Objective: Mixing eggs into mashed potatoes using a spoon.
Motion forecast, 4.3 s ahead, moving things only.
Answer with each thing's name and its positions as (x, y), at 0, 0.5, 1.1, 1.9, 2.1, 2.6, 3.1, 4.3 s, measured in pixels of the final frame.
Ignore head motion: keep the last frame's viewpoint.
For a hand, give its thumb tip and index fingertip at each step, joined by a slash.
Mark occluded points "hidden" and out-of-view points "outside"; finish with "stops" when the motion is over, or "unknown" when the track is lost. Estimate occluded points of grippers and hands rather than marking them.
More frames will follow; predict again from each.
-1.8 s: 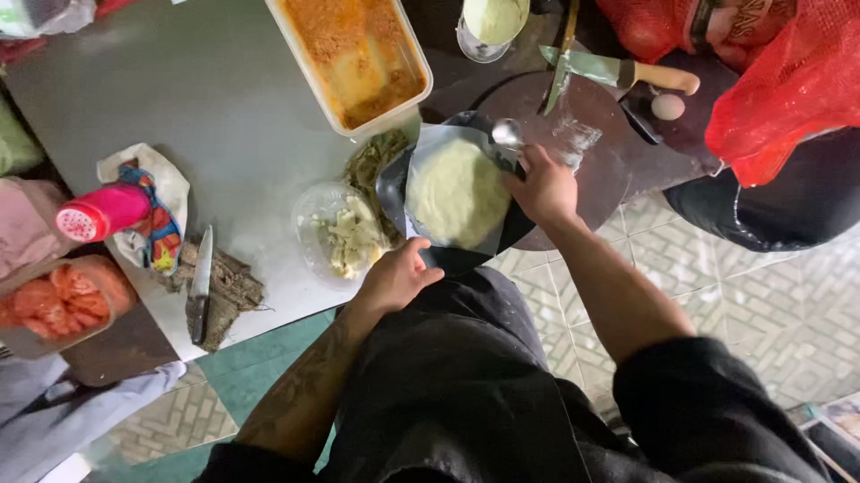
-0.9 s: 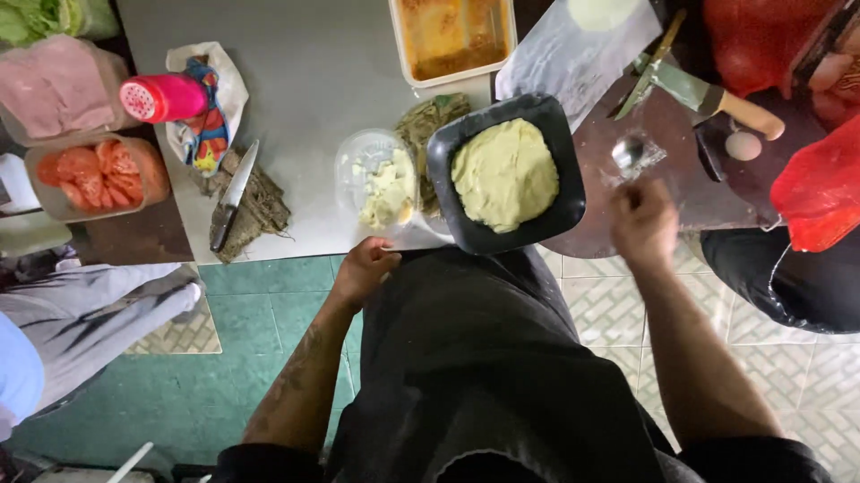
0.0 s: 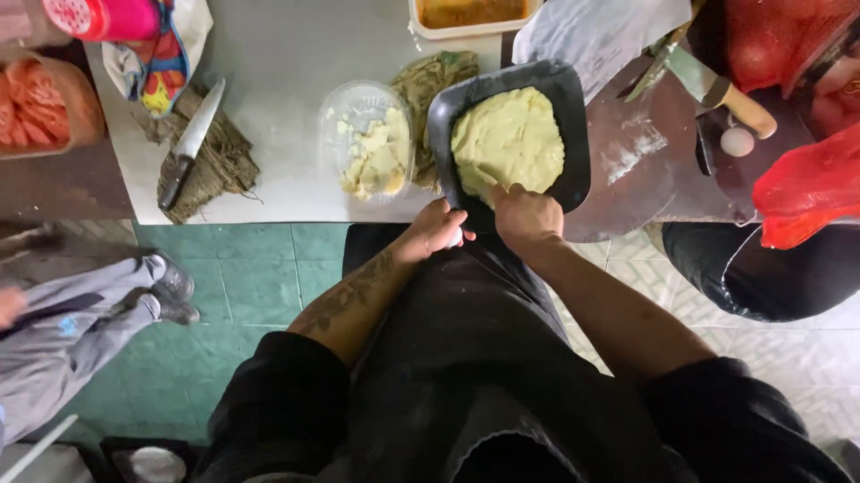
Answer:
metal spoon: (490, 188) (488, 181) (417, 150) (397, 174) (393, 177) (380, 164) stops
white egg: (454, 237) (411, 234) (360, 231) (355, 250) (354, 261) hidden hidden hidden
left hand: (462, 209)/(456, 218) (445, 205)/(437, 191) (356, 206)/(361, 207) (347, 220)/(365, 230) (356, 230)/(362, 235) (332, 262)/(338, 275) (358, 297)/(360, 303) (95, 193)/(95, 188)
right hand: (508, 200)/(504, 190) (496, 194)/(489, 188) (435, 177)/(419, 161) (415, 199)/(408, 183) (424, 183)/(408, 171) (538, 43)/(540, 16) (647, 30)/outside (366, 258)/(369, 235)

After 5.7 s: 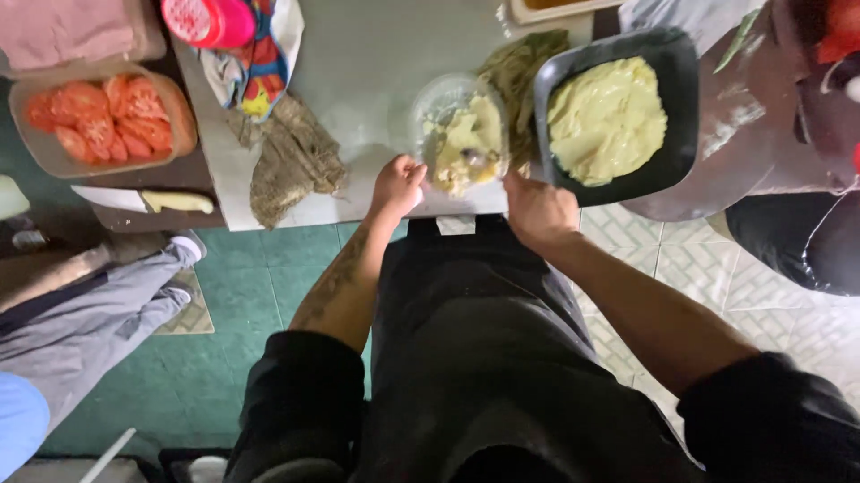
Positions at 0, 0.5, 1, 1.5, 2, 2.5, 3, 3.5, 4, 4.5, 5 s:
metal spoon: (484, 164) (469, 161) (476, 191) (473, 175) (496, 173) (458, 164) (459, 149) (442, 137) (429, 178) (447, 170) (442, 153)
clear plastic container of food: (461, 136) (454, 135) (456, 146) (452, 147) (460, 150) (455, 153) (454, 154) (449, 154) (452, 157) (457, 156) (463, 159)
white egg: (417, 196) (415, 204) (397, 169) (405, 196) (412, 204) (401, 201) (388, 180) (395, 181) (391, 188) (396, 194) (390, 183)
left hand: (424, 164)/(417, 168) (423, 166)/(427, 175) (408, 128)/(399, 140) (404, 173)/(407, 178) (409, 172)/(414, 182) (405, 171)/(405, 178) (398, 143)/(397, 154) (398, 153)/(396, 160) (398, 151)/(397, 157) (401, 163)/(404, 171) (402, 159)/(399, 166)
right hand: (511, 193)/(512, 183) (483, 181)/(476, 168) (486, 216)/(478, 198) (487, 197)/(478, 182) (504, 190)/(498, 182) (470, 188)/(463, 173) (468, 167)/(460, 156) (452, 151)/(445, 142) (446, 195)/(435, 185) (461, 189)/(454, 178) (459, 180)/(446, 156)

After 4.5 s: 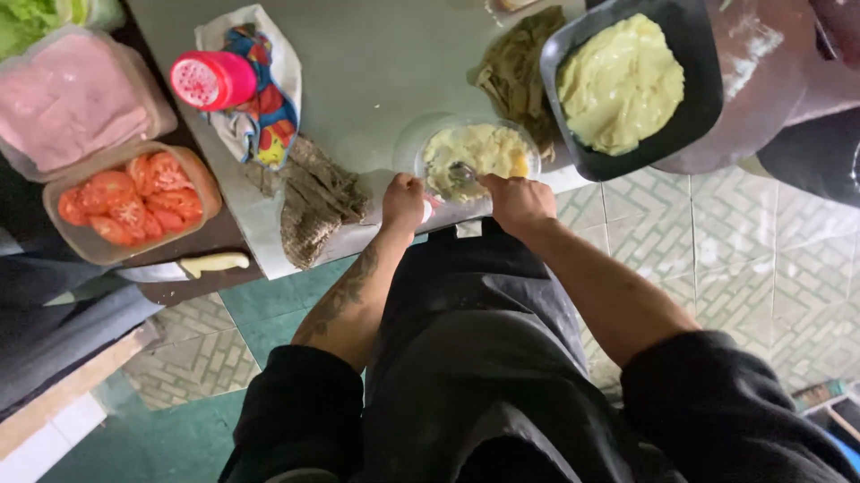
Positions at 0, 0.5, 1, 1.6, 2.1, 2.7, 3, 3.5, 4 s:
metal spoon: (470, 176) (464, 160) (476, 165) (508, 145) (507, 146) (497, 161) (494, 173) (487, 185) (488, 184)
left hand: (424, 180)/(427, 186) (423, 175)/(421, 183) (425, 159)/(427, 174) (422, 171)/(418, 175) (422, 178)/(422, 189) stops
right hand: (492, 190)/(481, 182) (488, 182)/(469, 162) (492, 176)/(476, 161) (530, 165)/(513, 153) (519, 161)/(512, 156) (515, 180)/(504, 167) (518, 197)/(502, 179) (510, 205)/(497, 191) (517, 203)/(500, 189)

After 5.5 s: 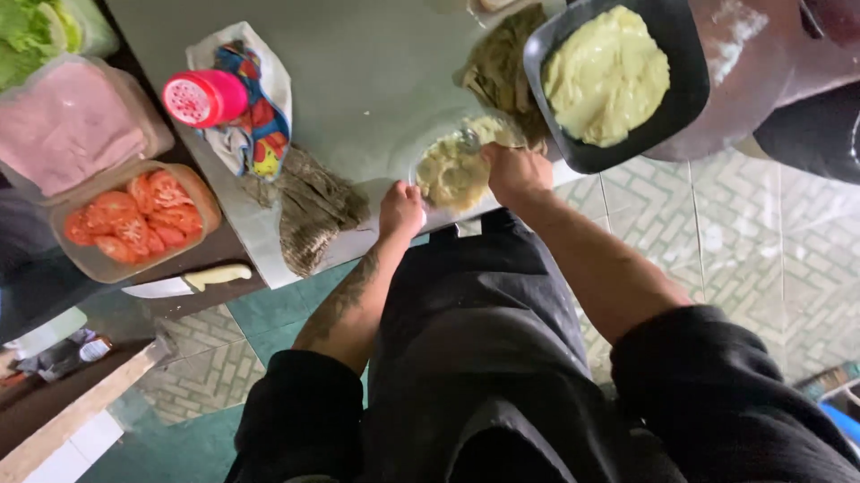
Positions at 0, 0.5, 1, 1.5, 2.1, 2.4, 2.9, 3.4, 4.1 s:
metal spoon: (474, 145) (505, 142) (504, 163) (499, 175) (642, 122) (619, 137) (508, 162) (449, 155) (438, 160)
white egg: (422, 217) (425, 222) (441, 230) (430, 235) (551, 229) (571, 207) (475, 269) hidden hidden
left hand: (418, 191)/(415, 195) (419, 194)/(416, 200) (430, 203)/(436, 206) (422, 202)/(429, 211) (571, 198)/(562, 200) (586, 184)/(582, 188) (482, 238)/(485, 249) (431, 214)/(420, 207) (415, 200)/(418, 208)
right hand: (489, 158)/(483, 159) (522, 158)/(513, 151) (519, 185)/(511, 170) (524, 199)/(523, 193) (668, 150)/(662, 148) (638, 146)/(633, 151) (538, 157)/(527, 151) (478, 172)/(464, 164) (471, 184)/(450, 165)

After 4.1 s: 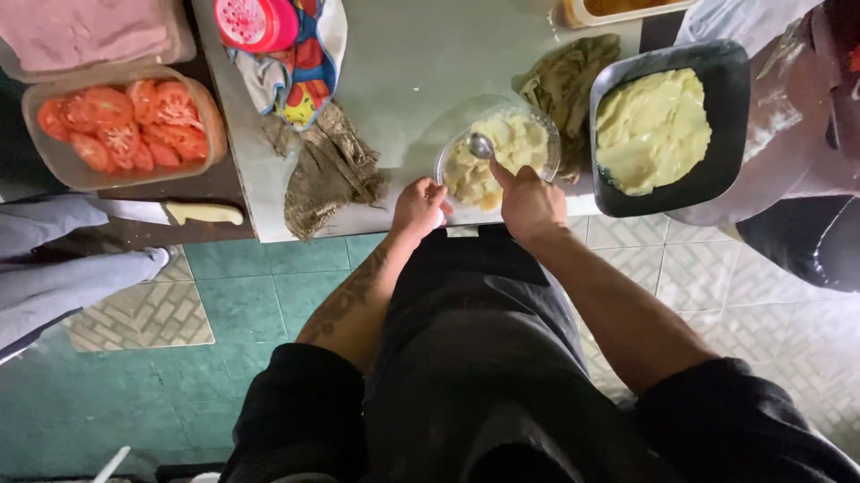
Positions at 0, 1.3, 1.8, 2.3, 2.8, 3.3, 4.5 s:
metal spoon: (486, 153) (490, 152) (479, 170) (511, 153) (538, 172) (692, 157) (546, 149)
left hand: (445, 186)/(444, 194) (444, 190)/(442, 197) (443, 191)/(441, 202) (447, 192)/(443, 199) (445, 199)/(444, 208) (593, 209)/(579, 213) (454, 193)/(438, 193)
right hand: (513, 186)/(496, 161) (519, 179)/(503, 157) (505, 202)/(489, 180) (526, 180)/(513, 163) (553, 203)/(544, 189) (707, 193)/(696, 178) (577, 192)/(563, 167)

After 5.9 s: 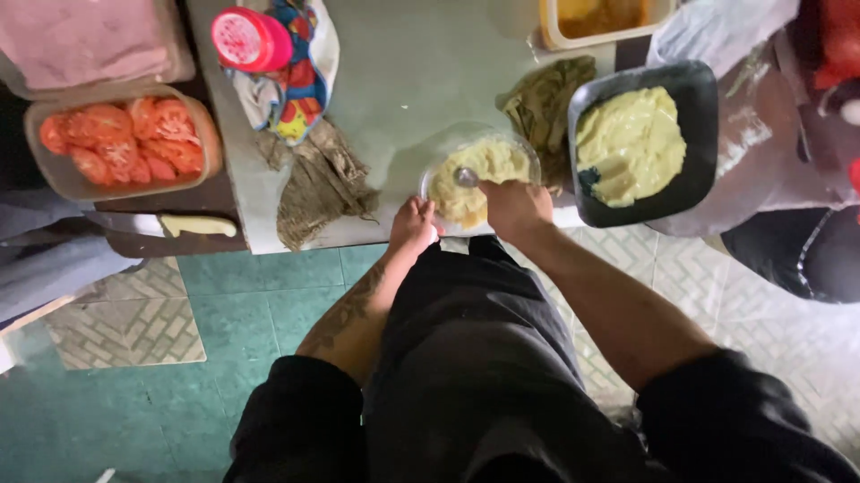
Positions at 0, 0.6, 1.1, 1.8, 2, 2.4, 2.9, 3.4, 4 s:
metal spoon: (473, 181) (493, 182) (483, 187) (513, 140) (489, 154) (503, 136) (628, 168) (630, 169) (522, 160)
black square bowl of mashed potatoes: (642, 144) (642, 144) (642, 144) (642, 144) (642, 144) (642, 144) (642, 144) (670, 137) (665, 131)
clear plastic container of food: (478, 176) (479, 161) (475, 168) (475, 159) stops
white egg: hidden hidden (439, 234) (449, 239) (447, 242) (449, 241) (513, 269) hidden hidden
left hand: (431, 199)/(424, 202) (438, 200)/(438, 207) (437, 204)/(440, 212) (453, 207)/(459, 218) (452, 206)/(458, 219) (454, 207)/(457, 216) (529, 235)/(528, 245) (584, 194)/(567, 199) (446, 203)/(437, 209)
right hand: (499, 201)/(481, 185) (521, 201)/(501, 187) (496, 208)/(490, 198) (528, 154)/(519, 154) (505, 168)/(495, 164) (515, 149)/(505, 142) (642, 201)/(637, 194) (627, 186)/(622, 185) (548, 188)/(530, 164)

